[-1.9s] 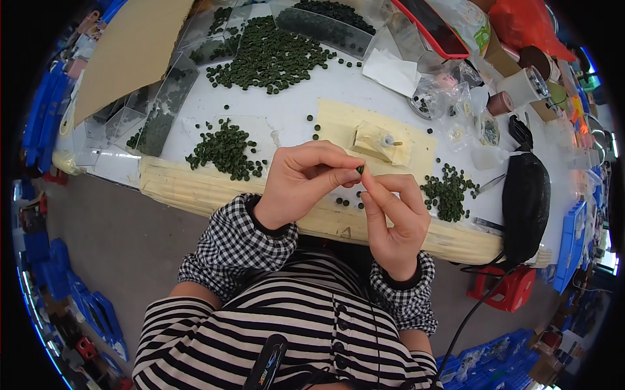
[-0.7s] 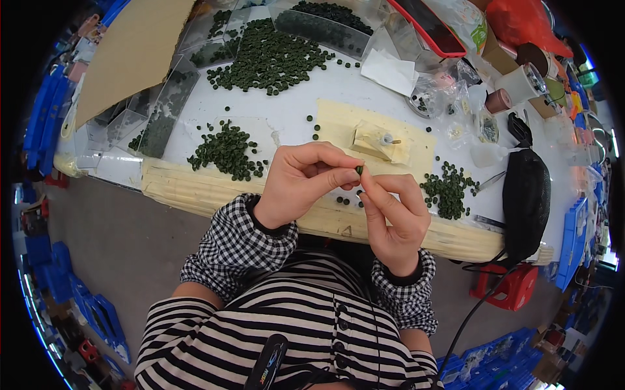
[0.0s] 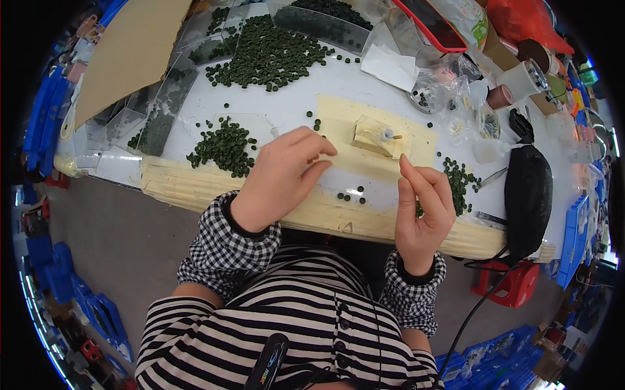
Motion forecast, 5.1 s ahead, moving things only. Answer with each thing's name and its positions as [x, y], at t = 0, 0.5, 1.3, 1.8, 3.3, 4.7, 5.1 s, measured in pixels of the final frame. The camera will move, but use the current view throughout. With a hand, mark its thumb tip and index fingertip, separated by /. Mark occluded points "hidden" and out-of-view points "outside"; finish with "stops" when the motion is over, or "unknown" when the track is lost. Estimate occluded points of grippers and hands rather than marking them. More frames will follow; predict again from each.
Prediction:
small dark green bead: [339, 152] [320, 141] stops
small dark green bead: [340, 196] [338, 198] [350, 182] hidden [348, 170] [344, 158] [322, 139]
thin needle applicator: [396, 136] [397, 136] [378, 183] [371, 181] [394, 139] stops
left hand: [326, 168]/[330, 159] [336, 201]/[336, 194] [335, 169]/[358, 172] unknown
right hand: [402, 179]/[406, 159] [399, 143]/[404, 131] [392, 180]/[391, 172] [380, 180]/[386, 172] [354, 197]/[353, 169] [381, 185]/[381, 160] [407, 172]/[411, 153]

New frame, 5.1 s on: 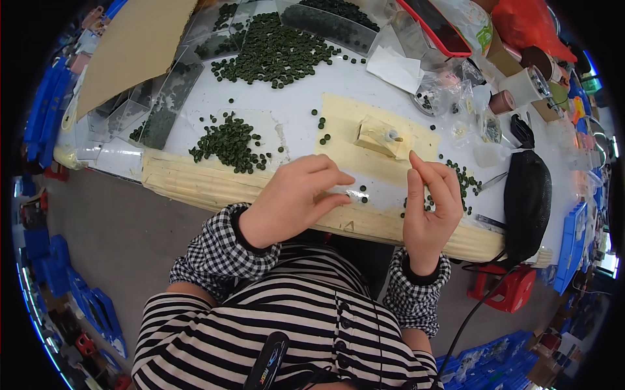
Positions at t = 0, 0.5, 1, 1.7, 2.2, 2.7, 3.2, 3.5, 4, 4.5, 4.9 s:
small dark green bead: [348, 196] [352, 186] [351, 183] [352, 187] [342, 169] [348, 172] [352, 177] [352, 182] stops
thin needle applicator: [398, 139] [398, 137] [379, 184] [372, 187] [400, 135] stops
left hand: [340, 193]/[346, 179] [343, 186]/[354, 179] [337, 173]/[359, 178] [337, 174]/[356, 184] [331, 171]/[344, 160] [340, 182]/[344, 155] [341, 187]/[349, 171] [340, 190]/[350, 176] stops
right hand: [410, 173]/[414, 154] [407, 143]/[412, 132] [394, 182]/[394, 172] [384, 181]/[385, 177] [406, 137]/[412, 134] [361, 193]/[362, 169] [356, 201]/[358, 176] [355, 204]/[355, 181] stops

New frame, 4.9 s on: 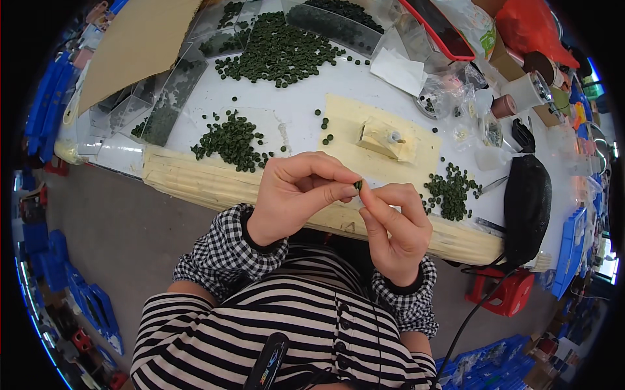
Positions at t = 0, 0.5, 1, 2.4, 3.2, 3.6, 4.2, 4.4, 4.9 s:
small dark green bead: [357, 184] [358, 185] [358, 184] [315, 124] stops
small dark green bead: hidden hidden hidden [360, 172] [360, 190] [355, 180] [349, 166] [352, 166] [356, 173]
thin needle applicator: [400, 140] [400, 140] [400, 140] [402, 140] [386, 188] [384, 188] [402, 137] stops
right hand: [359, 208]/[360, 185] [358, 208]/[360, 185] [359, 208]/[359, 184] [405, 147]/[412, 135] [409, 185]/[400, 177] [403, 187]/[398, 178] [408, 141]/[415, 129] [387, 176]/[392, 155] [359, 201]/[364, 174]

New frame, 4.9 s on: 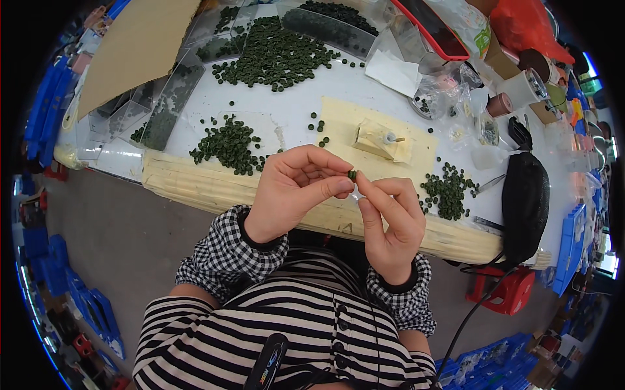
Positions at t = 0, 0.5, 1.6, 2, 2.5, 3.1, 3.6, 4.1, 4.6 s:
small dark green bead: [352, 175] [356, 183] [359, 191] [356, 182] [339, 157] stops
small dark green bead: [363, 202] [363, 202] [363, 202] [363, 202] [363, 202] [353, 174] [354, 176] [357, 182] [358, 181]
thin needle applicator: [398, 139] [398, 139] [398, 139] [398, 139] [398, 139] [398, 139] [395, 175] [380, 179] [380, 179]
left hand: [343, 184]/[347, 166] [344, 190]/[351, 175] [345, 198]/[356, 183] [343, 190]/[353, 175] [354, 202]/[365, 187] [340, 171]/[356, 162] [336, 173]/[358, 165] [342, 179]/[362, 170] [343, 178]/[363, 169]
right hand: [355, 202]/[359, 175] [357, 208]/[358, 183] [360, 213]/[363, 188] [369, 207]/[371, 184] [414, 175]/[419, 157] [396, 143]/[401, 133] [407, 173]/[415, 165] [391, 177]/[392, 169] [393, 176]/[392, 168]

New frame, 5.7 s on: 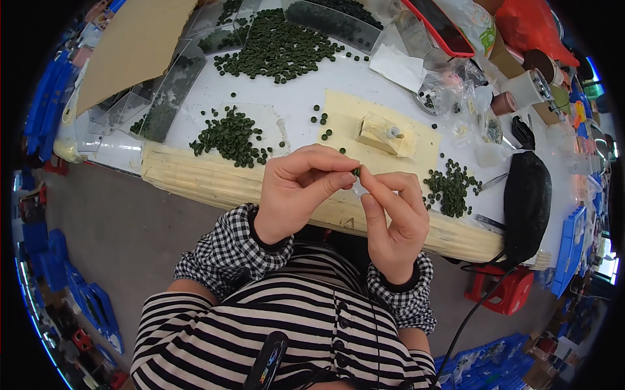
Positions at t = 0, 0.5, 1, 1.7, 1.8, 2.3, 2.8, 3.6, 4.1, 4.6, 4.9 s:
small dark green bead: [356, 172] [357, 176] [359, 174] [356, 170] [343, 148] hidden hidden hidden hidden hidden hidden
left hand: [345, 182]/[353, 165] [347, 185]/[356, 170] [347, 184]/[354, 167] [346, 177]/[352, 164] [334, 153]/[338, 145] [335, 145]/[318, 102] [325, 113]/[325, 99] [269, 120]/[272, 108] [281, 177]/[290, 156] [299, 174]/[305, 155] [298, 167]/[303, 151]
right hand: [359, 197]/[361, 170] [359, 201]/[361, 174] [359, 203]/[363, 175] [363, 199]/[368, 171] [377, 192]/[385, 163] [394, 197]/[398, 175] [397, 201]/[399, 184] [427, 205]/[428, 193] [424, 207]/[428, 194] [421, 215]/[427, 205] [451, 203]/[457, 189]

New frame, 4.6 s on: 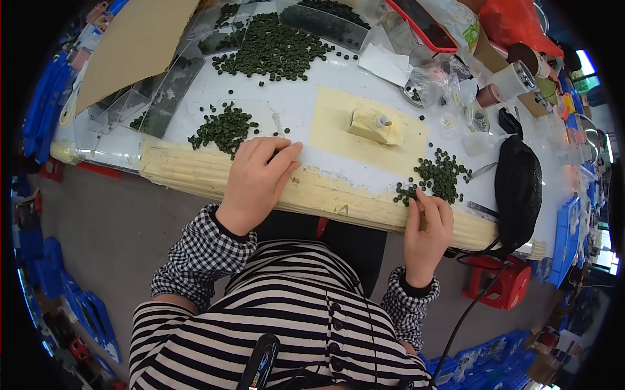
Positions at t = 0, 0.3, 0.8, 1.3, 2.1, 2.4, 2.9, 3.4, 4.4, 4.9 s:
small dark green bead: hidden hidden hidden [291, 157] [347, 172] [348, 169] [345, 173] stops
small dark green bead: hidden hidden hidden hidden [368, 175] [364, 177] [358, 176] [355, 173] stops
left hand: [294, 166]/[298, 147] [292, 159]/[297, 144] [295, 161]/[298, 147] [286, 161]/[288, 149] [334, 172]/[342, 163] [336, 169]/[347, 159] [336, 177]/[346, 157] [339, 181]/[347, 164] [339, 184]/[343, 164] [341, 187]/[343, 170]
right hand: [413, 205]/[418, 194] [442, 191]/[447, 177] [411, 188]/[414, 178] [409, 165]/[412, 163] [371, 176]/[364, 172] [366, 179]/[363, 173] [361, 179]/[362, 174] [356, 177]/[360, 171] [353, 184]/[358, 174] [355, 189]/[357, 177]

